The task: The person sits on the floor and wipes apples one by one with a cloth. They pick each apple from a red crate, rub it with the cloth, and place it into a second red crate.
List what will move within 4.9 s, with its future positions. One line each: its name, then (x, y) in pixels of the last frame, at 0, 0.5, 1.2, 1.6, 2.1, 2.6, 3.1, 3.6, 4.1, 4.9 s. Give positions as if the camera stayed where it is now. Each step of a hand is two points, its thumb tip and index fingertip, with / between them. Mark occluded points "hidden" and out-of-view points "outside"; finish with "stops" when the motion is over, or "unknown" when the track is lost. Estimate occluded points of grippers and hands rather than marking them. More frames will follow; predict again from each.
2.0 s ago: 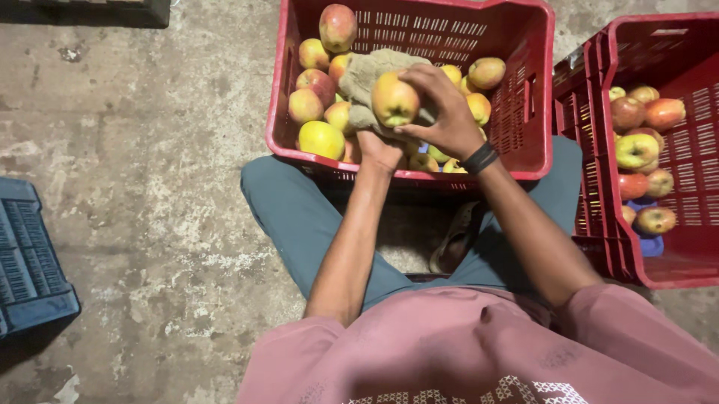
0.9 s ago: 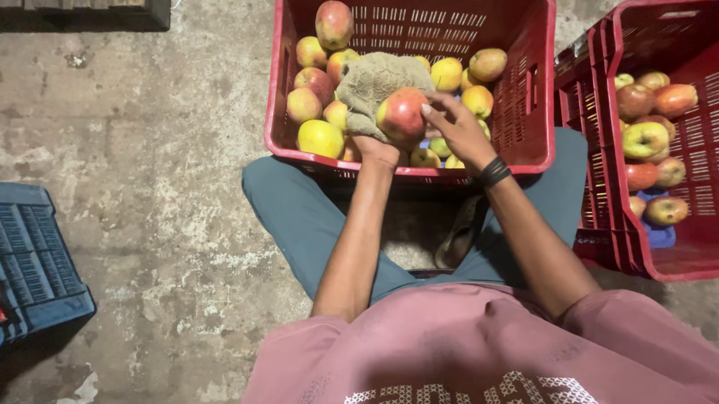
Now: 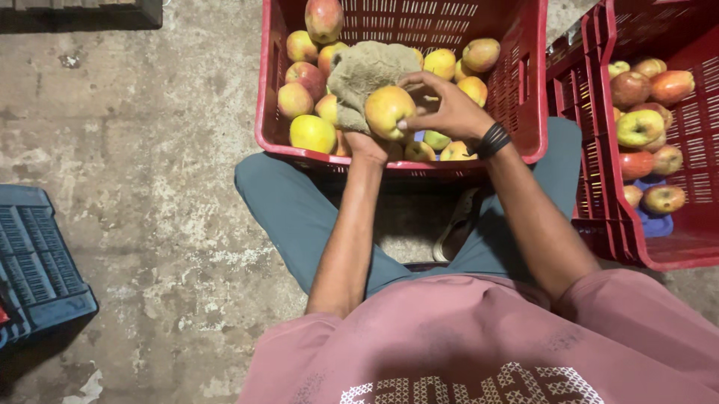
beige wiping cloth: (368, 76) (361, 78) (366, 69) (370, 70) (386, 88) (384, 92) (367, 84) (366, 88) (368, 90) (360, 86)
red and yellow apple: (390, 112) (388, 81) (383, 101) (392, 97) (563, 57) (624, 133) (667, 185) stops
small green apple: (437, 139) (437, 139) (437, 139) (437, 139) (437, 139) (437, 139) hidden hidden hidden (385, 99)
left hand: (342, 97)/(375, 79) (353, 88)/(380, 68) (350, 92)/(380, 76) (350, 95)/(381, 81) (353, 97)/(378, 78) (351, 98)/(373, 80) (330, 106)/(352, 80) (329, 110)/(352, 83) (328, 111)/(353, 84) (351, 102)/(371, 86)
right hand: (399, 127)/(397, 86) (398, 111)/(394, 58) (400, 125)/(391, 82) (384, 117)/(399, 61) (529, 92)/(559, 59) (715, 97)/(695, 112) (413, 140)/(404, 111) (419, 154)/(416, 137) (438, 144)/(428, 137) (386, 127)/(396, 77)

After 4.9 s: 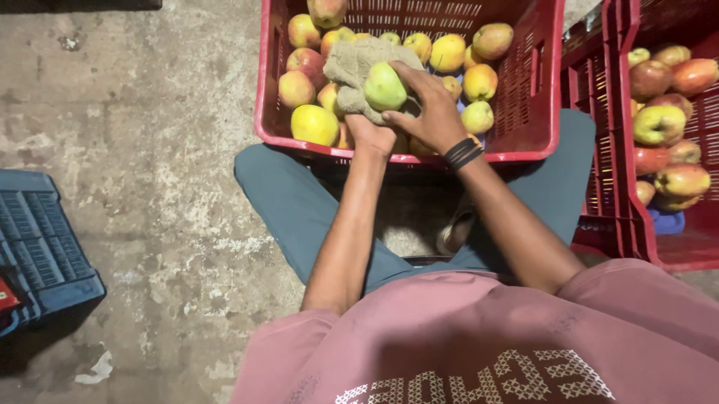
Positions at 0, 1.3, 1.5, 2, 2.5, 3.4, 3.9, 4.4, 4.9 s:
small green apple: (384, 86) (395, 90) (386, 90) (392, 98) (379, 102) (376, 102) (385, 96) (399, 79) (392, 98)
right hand: (385, 117)/(395, 63) (403, 74)/(404, 58) (382, 114)/(389, 71) (392, 79)/(402, 77) (376, 118)/(376, 82) (379, 93)/(378, 83) (379, 119)/(380, 74) (404, 67)/(404, 47) (389, 109)/(379, 74)

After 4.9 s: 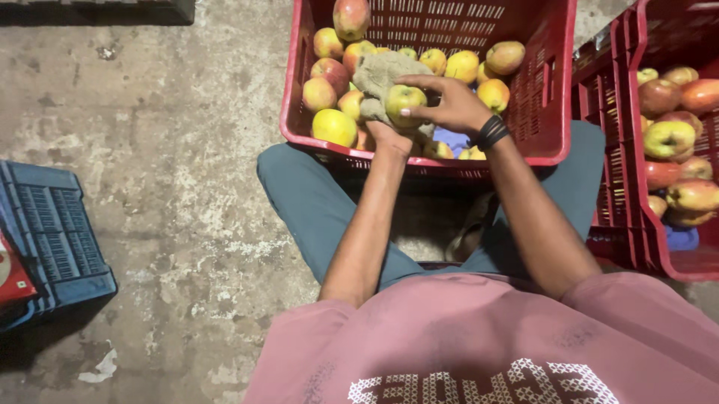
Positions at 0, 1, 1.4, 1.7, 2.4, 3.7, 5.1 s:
beige wiping cloth: (384, 79) (384, 79) (386, 73) (381, 75) (369, 82) (389, 88) (379, 84)
small green apple: (406, 105) (410, 92) (408, 107) (410, 91) (395, 108) (672, 127) hidden
large yellow apple: (334, 128) (334, 128) (334, 128) (334, 128) (334, 128) (334, 128) (466, 93)
left hand: (368, 100)/(389, 84) (369, 92)/(391, 76) (364, 96)/(391, 85) (366, 91)/(387, 77) (349, 102)/(371, 80) (354, 98)/(376, 75) (359, 94)/(376, 70)
right hand: (404, 112)/(396, 80) (417, 78)/(424, 65) (399, 114)/(404, 91) (405, 82)/(419, 78) (391, 105)/(395, 81) (690, 119)/(709, 119) (495, 74)/(477, 79)

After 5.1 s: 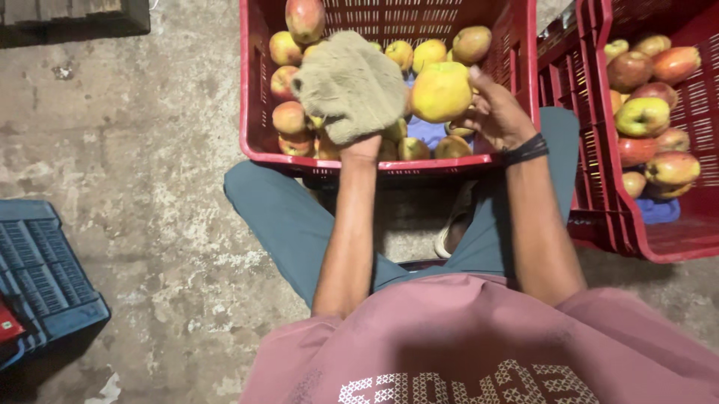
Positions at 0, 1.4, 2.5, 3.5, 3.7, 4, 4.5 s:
beige wiping cloth: (351, 86) (366, 77) (356, 93) (346, 91) (348, 91) (357, 81) (352, 94)
large yellow apple: (440, 92) (404, 102) (394, 89) (384, 77) (388, 91) (391, 114) (391, 87)
left hand: (330, 98)/(345, 71) (355, 94)/(383, 75) (345, 95)/(370, 73) (339, 94)/(365, 68) (341, 98)/(370, 75) (346, 100)/(379, 81) (334, 95)/(357, 70)
right hand: (469, 71)/(453, 74) (413, 111)/(401, 74) (406, 77)/(426, 57) (379, 116)/(386, 46) (376, 119)/(393, 59) (383, 109)/(391, 112) (383, 117)/(390, 49)

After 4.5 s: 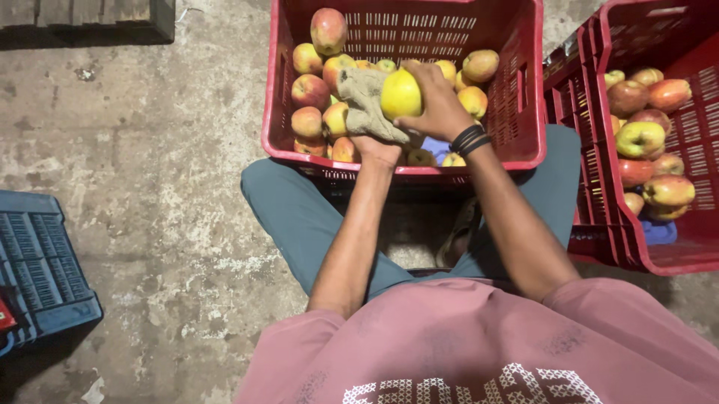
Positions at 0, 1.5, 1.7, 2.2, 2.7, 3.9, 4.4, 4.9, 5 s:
beige wiping cloth: (365, 101) (362, 99) (363, 91) (369, 87) (364, 87) (362, 86) (362, 97) (364, 94) (360, 90)
large yellow apple: (402, 95) (401, 100) (403, 97) (403, 89) (400, 103) (398, 109) (397, 82) (405, 100) (400, 95)
left hand: (348, 102)/(371, 79) (352, 105)/(380, 86) (358, 103)/(385, 86) (365, 96)/(390, 87) (354, 106)/(383, 86) (352, 105)/(380, 85) (354, 97)/(384, 74) (351, 104)/(371, 82) (351, 106)/(375, 86)
right hand: (395, 121)/(404, 59) (403, 118)/(413, 69) (412, 117)/(399, 64) (395, 113)/(401, 55) (412, 118)/(408, 81) (399, 125)/(401, 79) (397, 117)/(393, 72) (405, 102)/(416, 77) (395, 114)/(407, 59)

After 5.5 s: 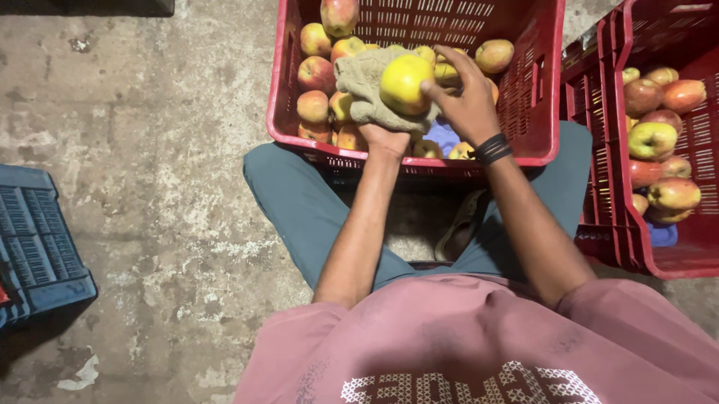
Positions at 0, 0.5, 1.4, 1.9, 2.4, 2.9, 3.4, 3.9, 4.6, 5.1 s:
beige wiping cloth: (366, 85) (364, 81) (381, 88) (365, 75) (354, 81) (371, 74) (362, 87) (375, 74) (357, 88) (374, 70)
large yellow apple: (408, 84) (401, 97) (427, 64) (406, 91) (391, 91) (398, 113) (401, 96) (409, 110) (389, 100) (403, 100)
left hand: (355, 98)/(380, 75) (355, 94)/(388, 73) (359, 90)/(381, 65) (358, 90)/(384, 72) (349, 94)/(376, 72) (360, 100)/(394, 85) (358, 90)/(389, 68) (361, 95)/(394, 76) (355, 97)/(384, 74) (360, 96)/(398, 78)
right hand: (427, 86)/(438, 49) (414, 121)/(411, 73) (417, 92)/(444, 37) (410, 109)/(419, 61) (415, 85)/(422, 45) (403, 140)/(401, 84) (395, 130)/(409, 79) (413, 126)/(416, 79) (406, 110)/(404, 75) (407, 102)/(415, 72)

